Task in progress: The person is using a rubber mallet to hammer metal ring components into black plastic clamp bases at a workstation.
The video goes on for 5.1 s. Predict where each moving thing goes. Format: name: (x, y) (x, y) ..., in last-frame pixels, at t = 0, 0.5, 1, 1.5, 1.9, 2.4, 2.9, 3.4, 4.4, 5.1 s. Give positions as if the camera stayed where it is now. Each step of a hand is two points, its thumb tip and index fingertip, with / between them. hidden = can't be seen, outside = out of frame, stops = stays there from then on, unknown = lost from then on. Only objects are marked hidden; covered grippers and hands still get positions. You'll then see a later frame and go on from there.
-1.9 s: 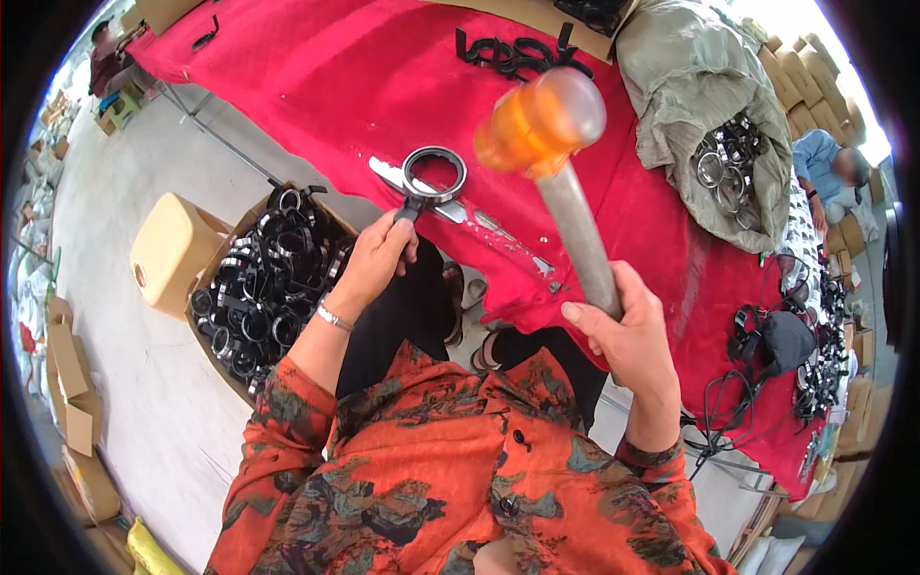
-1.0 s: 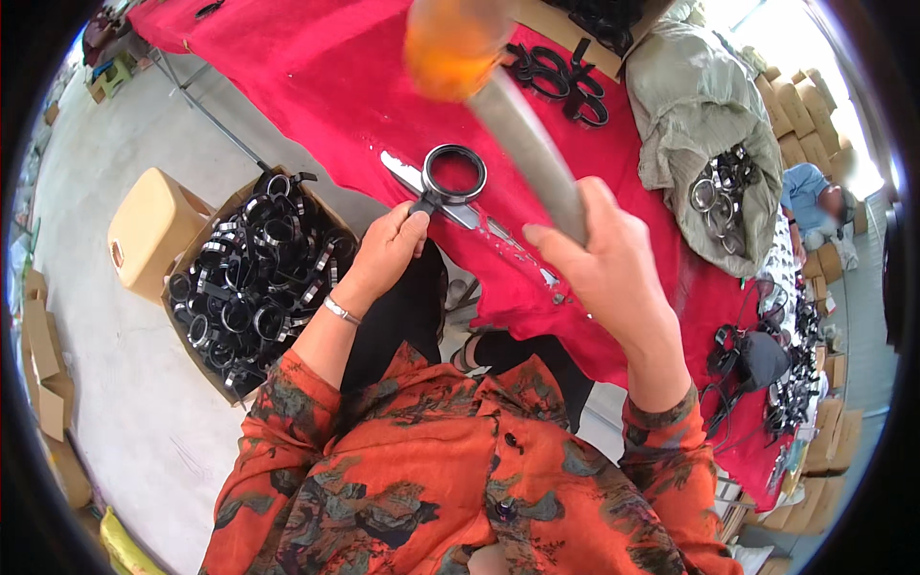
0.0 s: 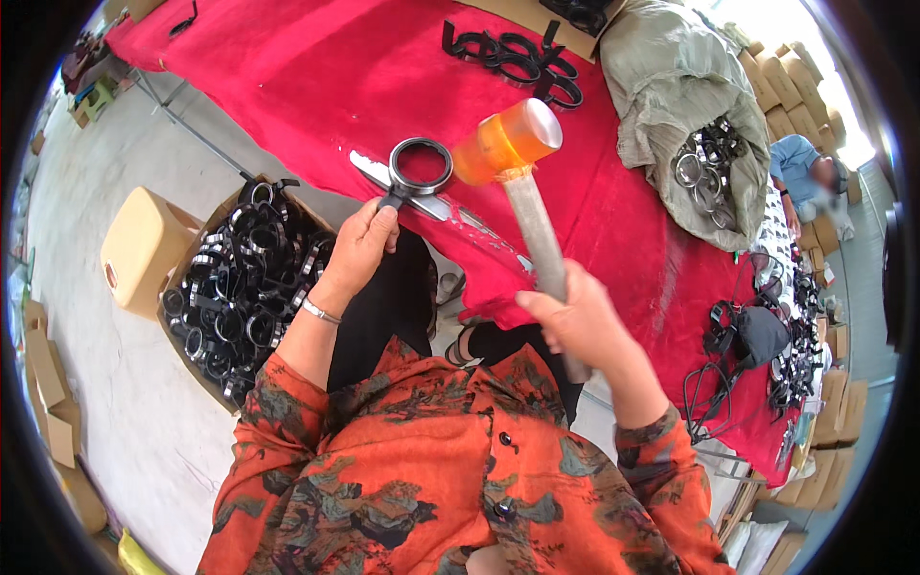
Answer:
orange rubber mallet: (519, 180) (452, 169) (449, 84) (523, 161) (554, 181) (531, 190) (560, 226) (554, 219) (431, 187) (586, 82)
black clamp with metal ring: (420, 167) (416, 188) (429, 171) (431, 167) (222, 301) hidden hidden hidden hidden hidden
black clamp with metal ring: (562, 92) (562, 92) (562, 92) (562, 92) (562, 92) (562, 92) (562, 87) (461, 167) (451, 173) (440, 180)
left hand: (393, 207)/(395, 231) (395, 213)/(395, 234) (402, 215)/(399, 235) (412, 212)/(407, 225) (240, 323)/(249, 332) (246, 219)/(247, 217) (526, 107)/(530, 100) (407, 210)/(413, 225) (410, 226)/(409, 240) (412, 231)/(405, 243)
right hand: (527, 298)/(553, 290) (511, 290)/(545, 267) (502, 210)/(534, 196) (542, 277)/(559, 269) (573, 275)/(588, 274) (559, 285)/(580, 283) (592, 319)/(610, 315) (579, 319)/(598, 312) (506, 279)/(539, 258) (566, 219)/(588, 218)

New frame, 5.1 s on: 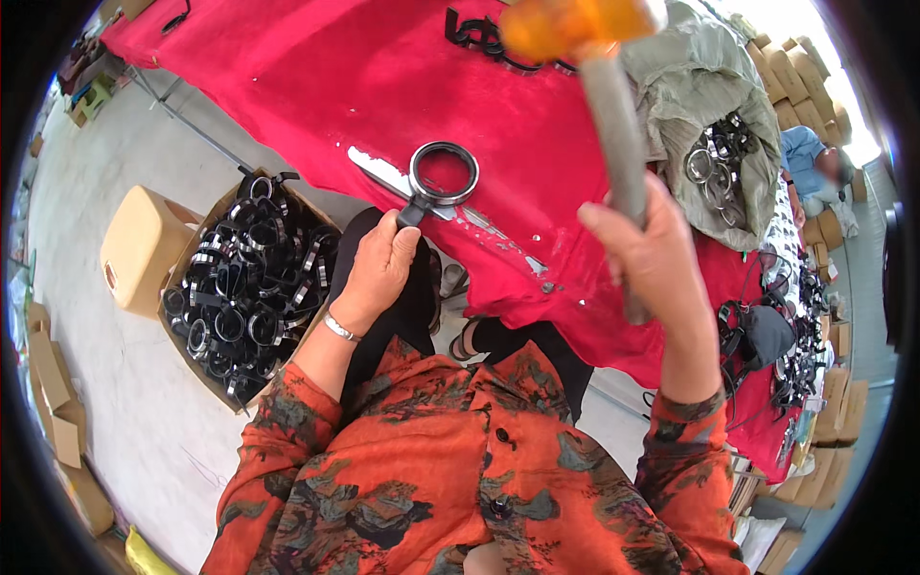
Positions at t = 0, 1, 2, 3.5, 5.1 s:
orange rubber mallet: (599, 72) (543, 176) (434, 144) (570, 196) (527, 221)
black clamp with metal ring: (443, 172) (433, 171) (442, 180) (285, 232) hidden
black clamp with metal ring: (520, 59) (520, 59) (520, 59) hidden (497, 58)
left hand: (414, 226)/(408, 238) (410, 222)/(402, 230) (422, 224)/(405, 233) (324, 288)/(316, 295) (467, 100)/(451, 122)
right hand: (577, 217)/(599, 215) (546, 316)/(564, 306) (517, 236)/(539, 215) (591, 299)/(604, 287) (574, 320)/(593, 302)

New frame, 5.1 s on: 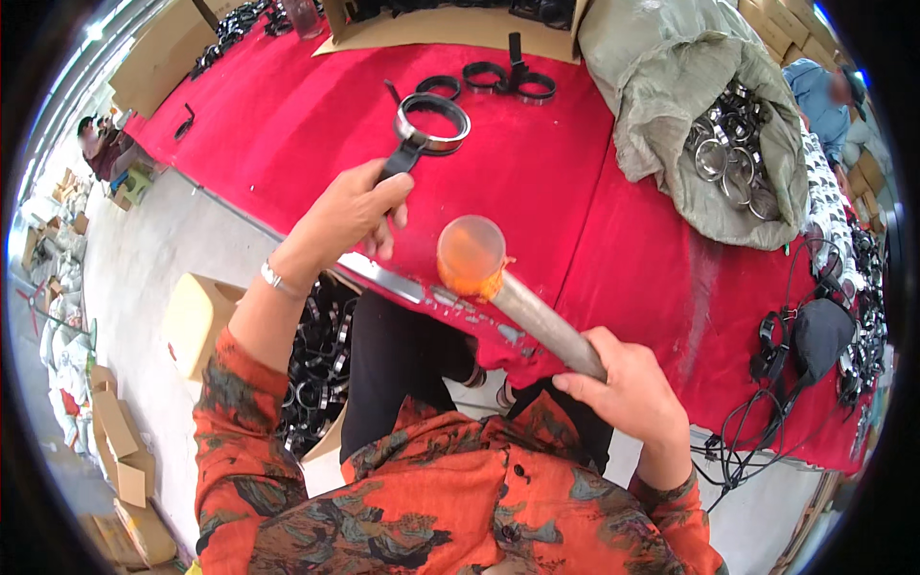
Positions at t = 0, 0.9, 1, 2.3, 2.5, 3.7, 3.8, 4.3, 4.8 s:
orange rubber mallet: (500, 285) (536, 237) (511, 260) (472, 197) (471, 204) (420, 226) (389, 278) (430, 192) (524, 247)
black clamp with metal ring: (431, 124) (396, 263) (398, 261) (405, 255) (398, 260) (397, 259) (405, 252) (396, 254) (315, 325)
left hand: (408, 181)/(402, 205) (389, 301)/(397, 318) (388, 299)/(397, 315) (392, 292)/(399, 310) (388, 295)/(395, 314) (395, 292)/(403, 311) (397, 291)/(405, 311) (396, 291)/(403, 309) (337, 353)/(346, 362)
right hand: (561, 382)/(588, 356) (527, 396)/(563, 368) (526, 395)/(562, 370) (508, 307)/(540, 299) (523, 319)/(557, 309) (469, 371)/(512, 341) (477, 352)/(506, 322) (497, 291)/(528, 276) (566, 348)/(590, 342)

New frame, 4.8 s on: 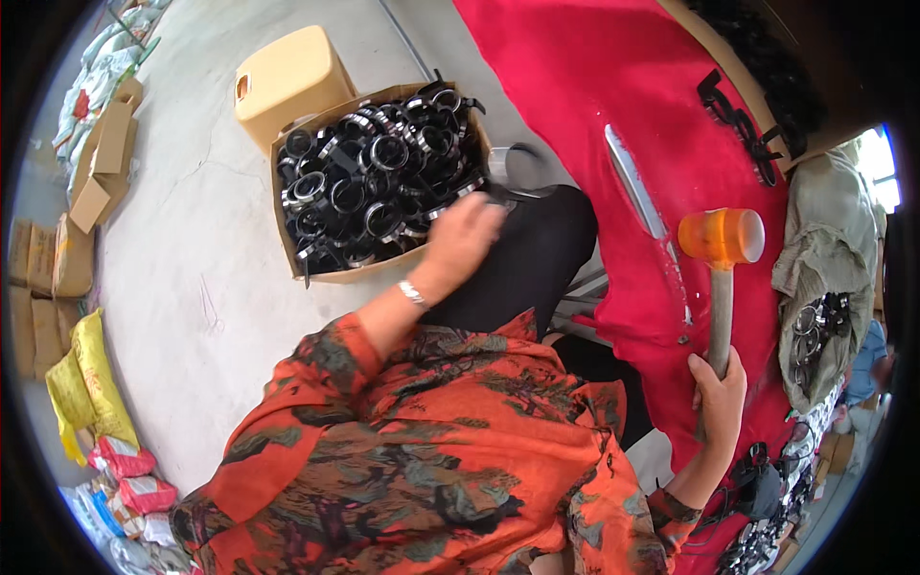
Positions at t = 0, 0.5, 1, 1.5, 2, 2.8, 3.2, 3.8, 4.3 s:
orange rubber mallet: (722, 269) (720, 271) (693, 266) (688, 266) (689, 269) (703, 270) (706, 210) (744, 187) (781, 229)
black clamp with metal ring: (722, 106) (722, 106) (722, 106) (696, 94) (670, 127) (643, 182) (641, 193) (645, 190) (637, 183)
left hand: (495, 209)/(487, 222) (398, 219)/(398, 222) (467, 116)/(462, 139) (701, 117)/(692, 95) (662, 163)/(651, 146) (610, 205)/(597, 223) (614, 204)/(601, 225) (614, 206)/(600, 226) (603, 201)/(592, 224)
right hand: (695, 356)/(706, 365) (694, 356)/(703, 363) (677, 359)/(692, 365) (687, 364)/(690, 361) (689, 368)/(692, 360) (659, 369)/(681, 371) (674, 327)/(698, 329) (732, 275)/(735, 294) (728, 330)/(723, 339)

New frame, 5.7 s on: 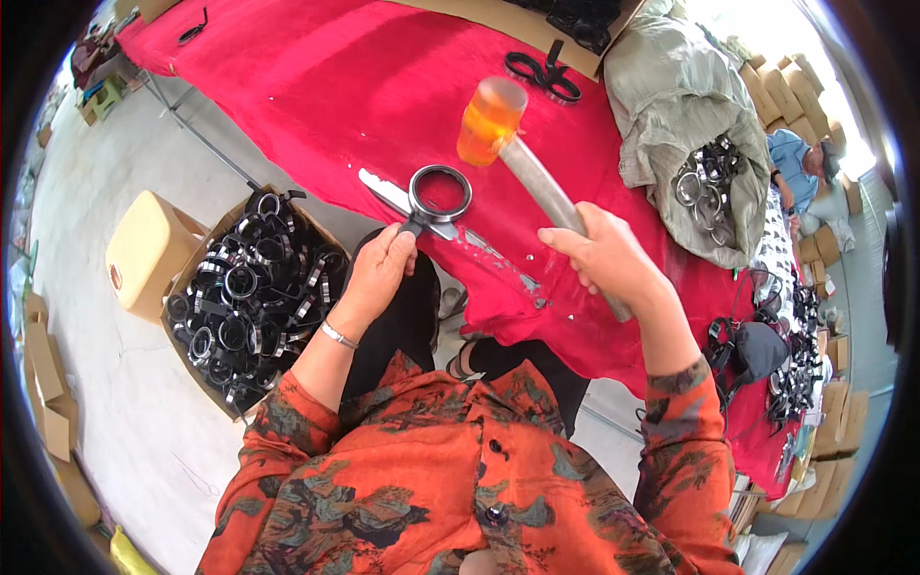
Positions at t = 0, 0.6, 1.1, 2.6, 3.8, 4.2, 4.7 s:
orange rubber mallet: (513, 151) (526, 198) (549, 202) (552, 235) hidden (540, 225) (530, 220)
black clamp with metal ring: (523, 66) (523, 66) (523, 66) (523, 66) (429, 111) (374, 146) (405, 192)
left hand: (409, 231)/(413, 254) (427, 230)/(425, 246) (213, 333)/(219, 344) (636, 26)/(619, 9) (415, 111)/(421, 115) (382, 188)/(383, 186) (393, 229)/(405, 238)
right hand: (546, 235)/(572, 244) (547, 299)/(562, 300) (580, 273)/(605, 272) (594, 293)/(620, 278) unknown

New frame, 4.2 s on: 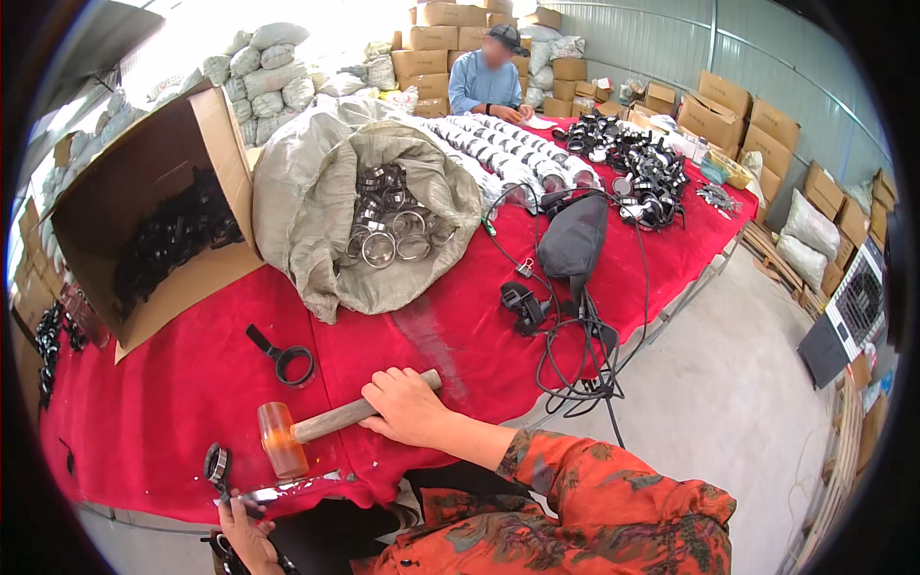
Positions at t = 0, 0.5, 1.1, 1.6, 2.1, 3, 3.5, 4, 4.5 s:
orange rubber mallet: (305, 431) (291, 441) (302, 447) (231, 495) (196, 409) (269, 428) (240, 490) (190, 405) (263, 407)
black clamp with metal ring: (217, 464) (253, 475) stops
left hand: (233, 498)/(235, 493) (265, 509)/(279, 504) (272, 505)/(288, 510) stops
right hand: (368, 420)/(374, 399) (354, 461)/(366, 447) (362, 493)/(381, 480) (298, 512)/(308, 487) (253, 443)/(280, 441) (344, 490)/(350, 459) (314, 499)/(308, 471) (271, 454)/(276, 425) (338, 473)/(341, 449)

